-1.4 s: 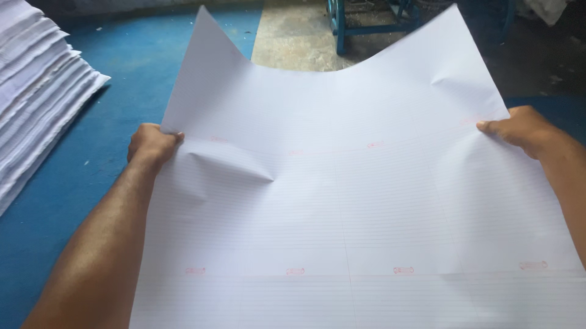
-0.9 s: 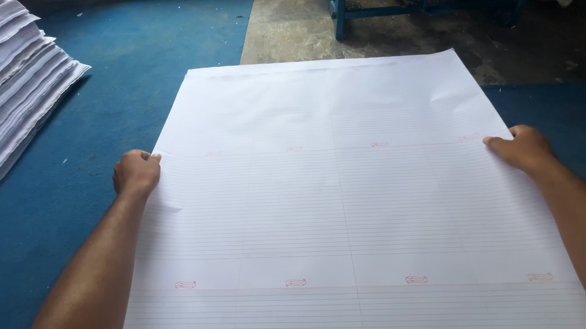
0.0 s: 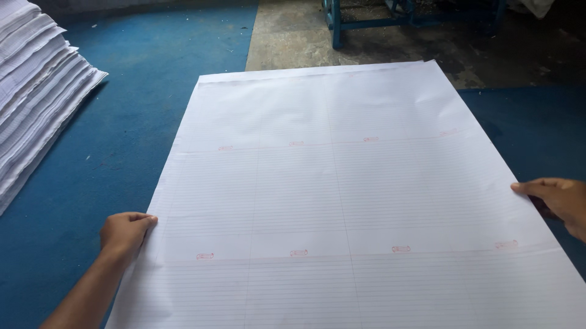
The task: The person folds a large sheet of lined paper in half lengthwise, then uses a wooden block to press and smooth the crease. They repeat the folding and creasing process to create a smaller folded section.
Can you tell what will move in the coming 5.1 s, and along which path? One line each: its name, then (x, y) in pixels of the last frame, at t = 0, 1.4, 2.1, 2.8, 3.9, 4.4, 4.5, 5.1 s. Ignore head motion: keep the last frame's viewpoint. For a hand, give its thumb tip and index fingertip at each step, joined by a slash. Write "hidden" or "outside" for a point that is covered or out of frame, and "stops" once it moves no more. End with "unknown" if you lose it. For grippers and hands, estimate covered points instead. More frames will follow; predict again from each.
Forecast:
large sheet of lined paper: (343, 206) (365, 221) (348, 219) (333, 218) (317, 216) (317, 215) (319, 215) (324, 215)
left hand: (152, 222)/(151, 225) (242, 202)/(246, 204) (274, 195)/(265, 195) (247, 188)/(242, 188) (236, 195)/(230, 200) (232, 195)/(228, 197) (231, 195)/(227, 197) (257, 195)/(251, 195)
right hand: (515, 189)/(519, 202) (297, 197)/(305, 202) (273, 202)/(276, 209) (374, 195)/(403, 157) (386, 188)/(399, 160) (384, 188)/(397, 160) (385, 191)/(397, 162) (383, 195)/(385, 170)

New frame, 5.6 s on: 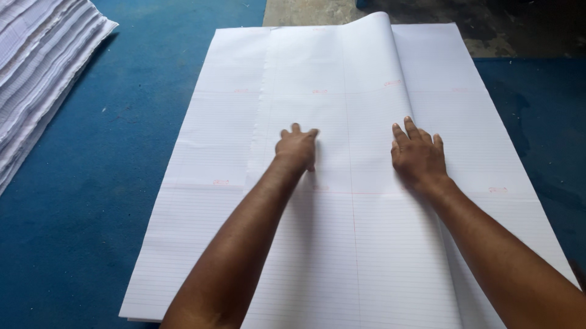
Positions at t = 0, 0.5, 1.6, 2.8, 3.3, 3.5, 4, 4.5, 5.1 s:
dark wooden block: hidden outside outside (480, 137) (421, 113) (415, 111) (413, 119) (408, 128) (408, 95)
left hand: (308, 157)/(316, 132) (351, 190)/(332, 153) (348, 195)/(326, 154) (313, 161)/(321, 140) (330, 179)/(321, 128) (333, 178)/(316, 130) (329, 173)/(312, 125) (325, 174)/(311, 125) (323, 176)/(310, 127)
right hand: (394, 145)/(396, 125) (407, 146)/(411, 134) (553, 274)/(556, 265) (467, 141)/(463, 122) (417, 121)/(409, 103) (413, 120)/(406, 103) (410, 133)/(404, 116) (404, 140)/(399, 124) (405, 110)/(399, 93)

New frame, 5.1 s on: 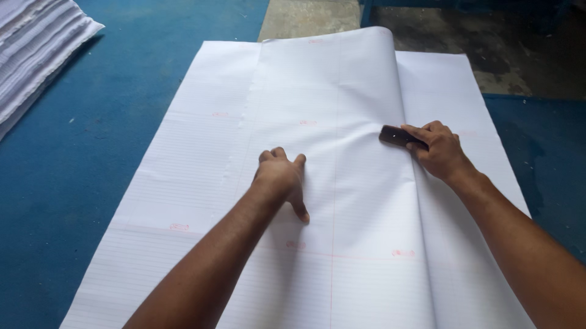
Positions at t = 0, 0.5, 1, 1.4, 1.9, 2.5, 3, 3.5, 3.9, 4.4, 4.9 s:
dark wooden block: (412, 140) (402, 107) (401, 93) (398, 82) (394, 73) (391, 60) (393, 70) (400, 88) (404, 105) (411, 126) (411, 151)
left hand: (306, 225)/(297, 161) (306, 223)/(296, 158) (309, 228)/(299, 157) (307, 223)/(303, 153) (307, 175)/(306, 150) (308, 168)/(319, 120) (312, 167)/(321, 120) (314, 167)/(324, 119) (312, 174)/(317, 147) (329, 195)/(317, 145) (325, 189)/(327, 165)
right hand: (407, 147)/(401, 127) (399, 113)/(397, 96) (398, 100)/(397, 83) (394, 90)/(393, 74) (390, 82)/(390, 66) (387, 65)/(395, 51) (389, 77)/(391, 62) (395, 93)/(395, 80) (399, 109)/(398, 96) (404, 131)/(403, 117) (403, 154)/(401, 139)

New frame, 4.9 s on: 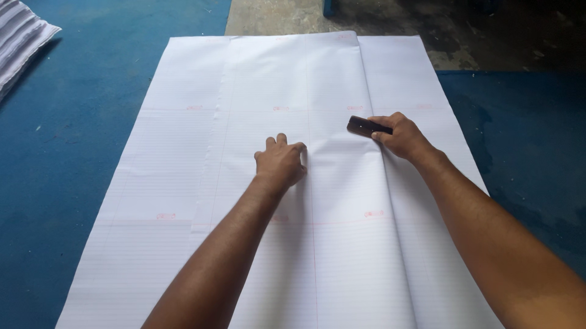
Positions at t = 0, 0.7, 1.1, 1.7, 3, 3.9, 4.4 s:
dark wooden block: (378, 132) (381, 150) (387, 162) (388, 184) (406, 241) (406, 242) (411, 255)
left hand: (303, 172)/(303, 150) (317, 215)/(301, 160) (319, 219)/(304, 165) (316, 233)/(299, 166) (320, 232)/(308, 210) (322, 297)/(310, 217) (322, 289)/(312, 211)
right hand: (372, 135)/(369, 122) (374, 152)/(371, 136) (381, 165)/(378, 148) (380, 186)/(377, 168) (398, 242)/(392, 218) (399, 243)/(392, 219) (402, 255)/(396, 230)

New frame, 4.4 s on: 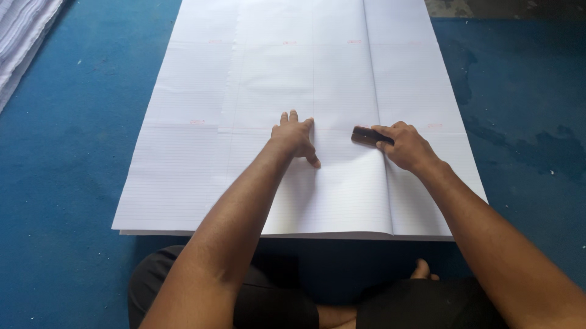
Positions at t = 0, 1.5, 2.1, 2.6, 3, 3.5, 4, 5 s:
large sheet of lined paper: (302, 91) (302, 91) (302, 91) (302, 91) (302, 91) (304, 85) (309, 85) (290, 84)
dark wooden block: (382, 140) (390, 194) (390, 227) (414, 171) (444, 149) (412, 133) stops
left hand: (317, 169)/(311, 118) (319, 165)/(313, 138) (319, 163)/(313, 135) (320, 164)/(314, 132) (288, 128)/(284, 122) (225, 109)/(223, 110) (228, 107)/(229, 105) (239, 109)/(240, 107)
right hand: (377, 145)/(374, 131) (385, 197)/(377, 179) (392, 230)/(373, 215) (413, 172)/(406, 157) (444, 150)/(451, 142) (385, 100)/(397, 95) (379, 94)/(379, 96) (307, 95)/(324, 70)

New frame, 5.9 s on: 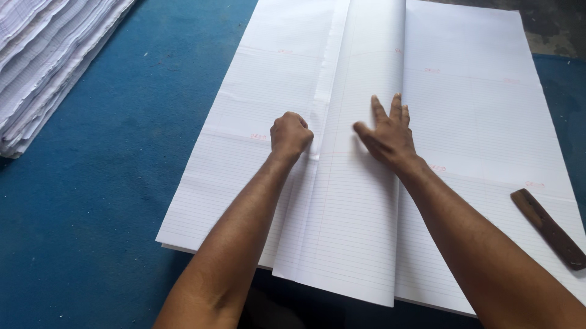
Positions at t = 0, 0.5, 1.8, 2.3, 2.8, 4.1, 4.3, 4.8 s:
left hand: (303, 135)/(305, 131) (302, 132)/(305, 131) (312, 130)/(309, 128) (312, 130)/(310, 128) (313, 128)/(310, 128) (306, 131)/(307, 133) (306, 130)/(306, 130) (311, 130)/(307, 129)
right hand: (356, 134)/(374, 109) (379, 119)/(394, 97) (360, 119)/(380, 97) (362, 118)/(385, 96) unknown

